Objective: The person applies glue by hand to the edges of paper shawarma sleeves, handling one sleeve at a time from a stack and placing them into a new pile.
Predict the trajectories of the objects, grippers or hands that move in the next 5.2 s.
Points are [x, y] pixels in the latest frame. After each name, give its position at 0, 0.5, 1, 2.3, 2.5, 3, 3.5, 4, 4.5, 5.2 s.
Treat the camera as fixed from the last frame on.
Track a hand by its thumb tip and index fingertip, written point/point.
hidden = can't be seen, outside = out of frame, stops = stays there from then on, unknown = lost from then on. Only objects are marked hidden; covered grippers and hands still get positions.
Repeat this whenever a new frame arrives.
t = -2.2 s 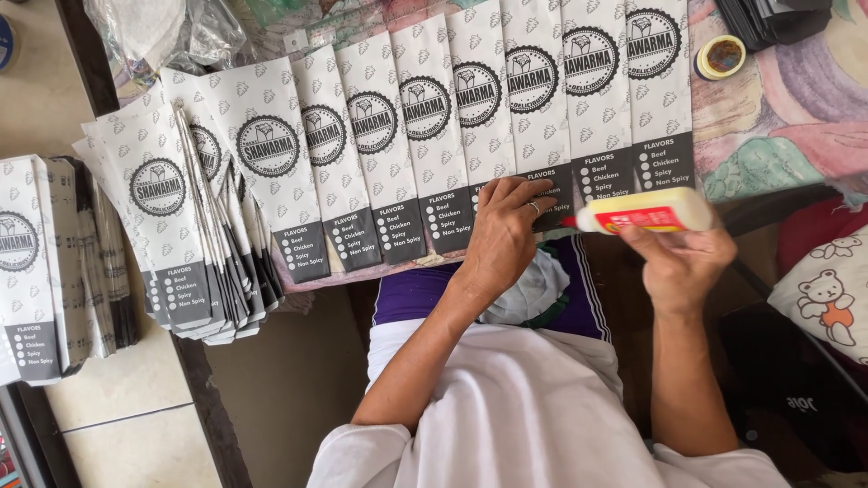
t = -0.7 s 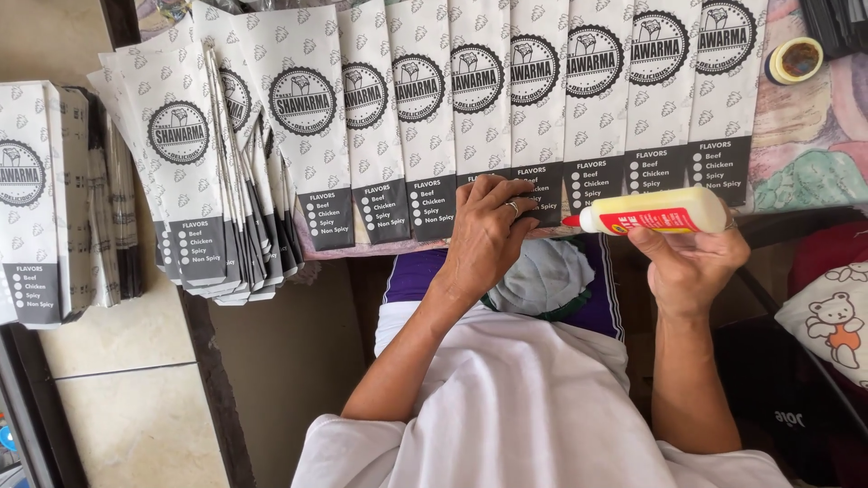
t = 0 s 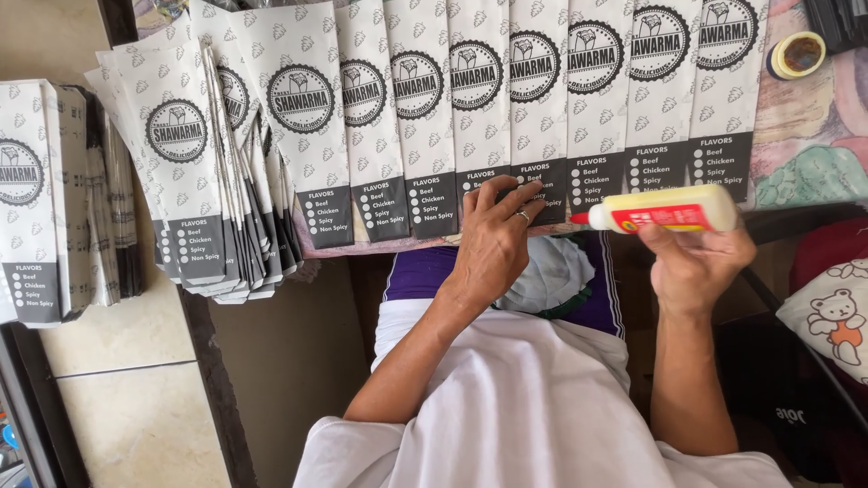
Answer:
white glue bottle with red nozzle: [662, 213] [596, 210] [536, 216] [581, 207] [531, 210] [479, 215] [515, 212] [527, 208] [466, 208] [481, 203]
left hand: [519, 212]/[542, 201] [482, 225]/[484, 209] [483, 244]/[482, 212] [432, 206]/[444, 199] [433, 230]/[430, 217] [433, 252]/[427, 221] [430, 234]/[428, 221] [399, 232]/[428, 214] [386, 249]/[379, 226] [381, 240]/[376, 226]
right hand: [646, 220]/[672, 206] [581, 221]/[602, 204] [522, 237]/[545, 210] [568, 221]/[593, 195] [521, 224]/[544, 202] [473, 235]/[488, 211] [512, 232]/[530, 206] [515, 217]/[533, 201] [460, 227]/[477, 199] [473, 224]/[488, 192]

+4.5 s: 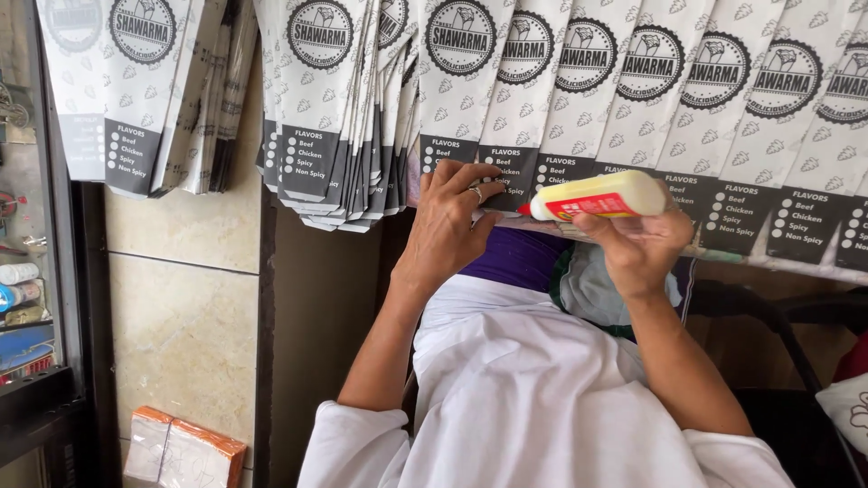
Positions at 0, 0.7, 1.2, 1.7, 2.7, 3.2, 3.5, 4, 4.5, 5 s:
white glue bottle with red nozzle: [597, 198] [606, 197] [552, 194] [607, 195] [507, 183] [497, 181] [516, 182] [474, 180] [637, 179] outside
left hand: [498, 217]/[502, 191] [497, 206]/[500, 191] [475, 195]/[501, 191] [483, 202]/[504, 185] [430, 211]/[438, 175] [434, 208]/[436, 173] [433, 194]/[437, 172] [408, 190]/[433, 175] [406, 203]/[437, 174] [640, 188]/[666, 173]
right hand: [583, 216]/[612, 192] [594, 217]/[623, 189] [543, 211]/[571, 187] [600, 206]/[624, 191] [506, 197]/[527, 169] [500, 200]/[516, 172] [514, 193]/[533, 179] [478, 193]/[496, 169] [645, 197]/[652, 166] outside

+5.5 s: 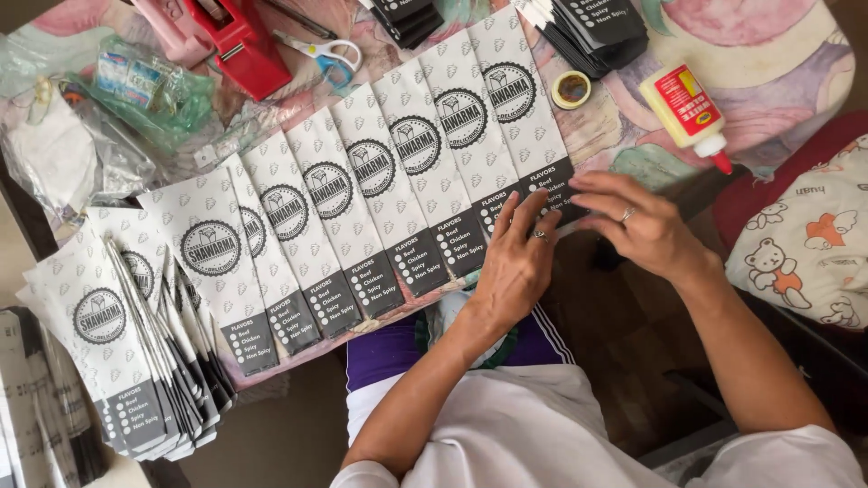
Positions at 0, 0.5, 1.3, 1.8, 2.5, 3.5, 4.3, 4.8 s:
left hand: [553, 229]/[556, 214] [549, 232]/[545, 223] [539, 223]/[534, 232] [533, 228]/[528, 222] [538, 231]/[528, 217] [529, 227]/[527, 222] [545, 263]/[551, 249] [503, 291]/[514, 276]
right hand: [572, 218]/[569, 197] [573, 216]/[572, 211] [562, 208]/[571, 211] [556, 201]/[575, 202] [557, 199]/[571, 200] [559, 201]/[569, 204] [555, 200]/[566, 207] [565, 198]/[567, 207]

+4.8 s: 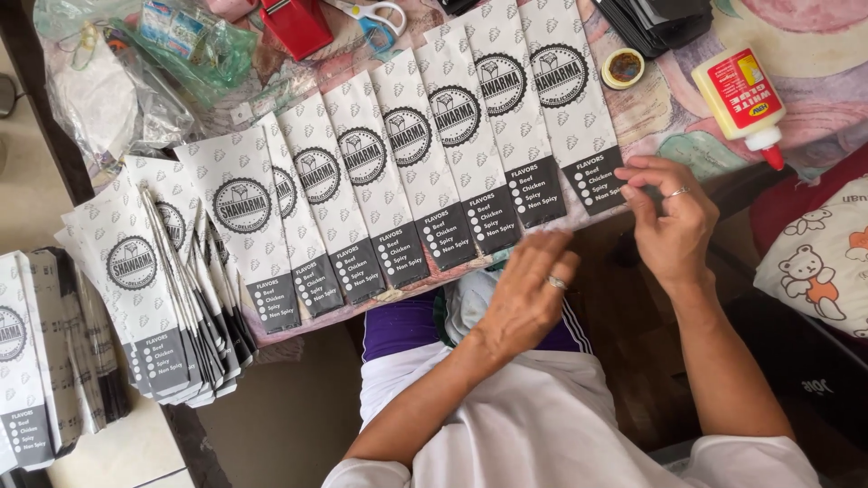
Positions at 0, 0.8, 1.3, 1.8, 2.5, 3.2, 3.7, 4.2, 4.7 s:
printed paper shawarma sleeve: [509, 110] [519, 120] stops
left hand: [559, 270]/[572, 255] [546, 241]/[544, 231] [545, 237]/[540, 238] [543, 229]/[535, 233] [557, 225]/[535, 214] [565, 223]/[542, 212] [535, 227]/[537, 217] [496, 258]/[512, 241] [493, 258]/[490, 252]
right hand: [630, 176]/[632, 185] [563, 233]/[561, 219] [571, 225]/[569, 224] [564, 211]/[581, 218] [562, 202]/[576, 206] [563, 206]/[577, 207] [542, 217]/[572, 203] [564, 213]/[544, 201] [522, 250]/[517, 241]

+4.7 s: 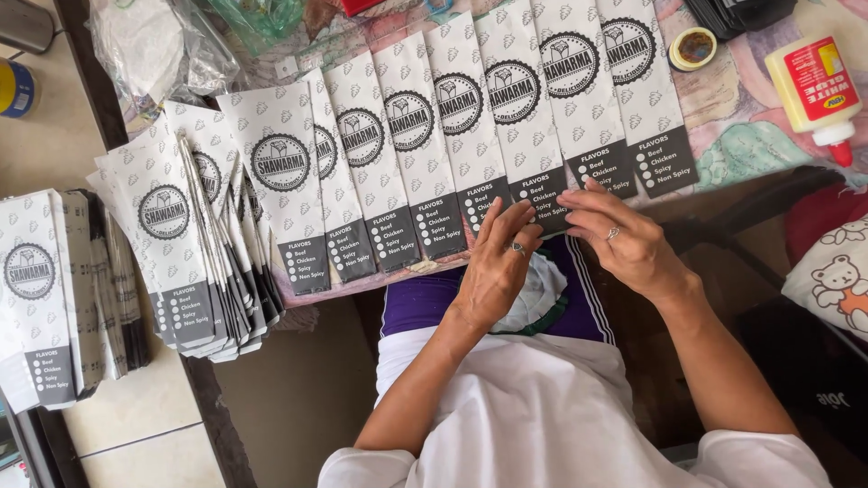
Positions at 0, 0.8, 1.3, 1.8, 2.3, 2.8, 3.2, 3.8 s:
left hand: [536, 235]/[534, 228] [536, 225]/[529, 237] [536, 224]/[522, 227] [555, 221]/[528, 209] [534, 225]/[529, 213] [534, 222]/[527, 212] [529, 215]/[527, 213] [538, 223]/[529, 222]
right hand: [567, 229]/[563, 219] [565, 214]/[572, 222] [545, 208]/[569, 194] [563, 203]/[572, 195] [562, 202]/[572, 194] [567, 200]/[571, 197] [561, 200]/[567, 195] [539, 209]/[568, 192]

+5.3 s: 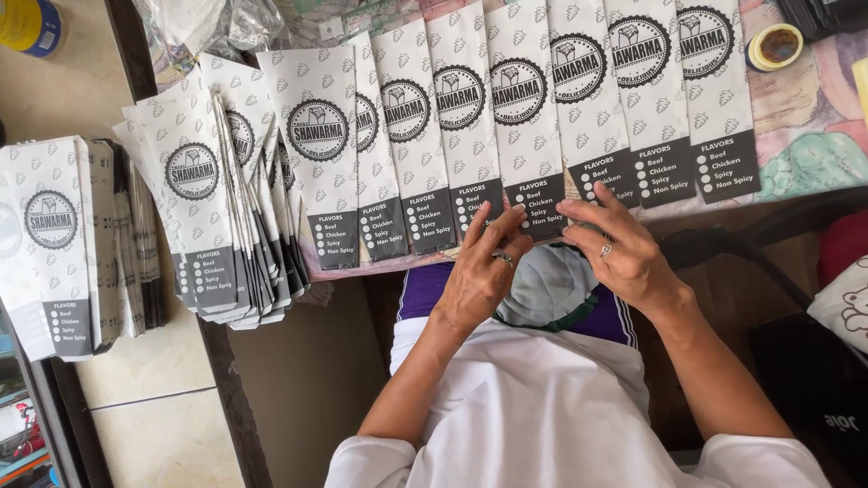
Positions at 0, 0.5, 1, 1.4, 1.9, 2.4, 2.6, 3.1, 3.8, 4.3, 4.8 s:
left hand: [525, 242]/[525, 240] [526, 230]/[520, 237] [525, 232]/[514, 226] [538, 226]/[517, 218] [524, 225]/[515, 218] [529, 227]/[518, 218] [525, 226]/[519, 216] [515, 248]/[494, 205] [492, 245]/[491, 233] [480, 249]/[483, 245] [481, 241]/[481, 242]
right hand: [561, 233]/[562, 229] [556, 218]/[569, 227] [556, 210]/[565, 208] [555, 211]/[561, 207] [552, 209]/[560, 205] [560, 205]/[561, 203] [534, 217]/[558, 204] [530, 231]/[532, 205] [515, 239]/[513, 227] [517, 238]/[513, 236] [517, 231]/[521, 235]

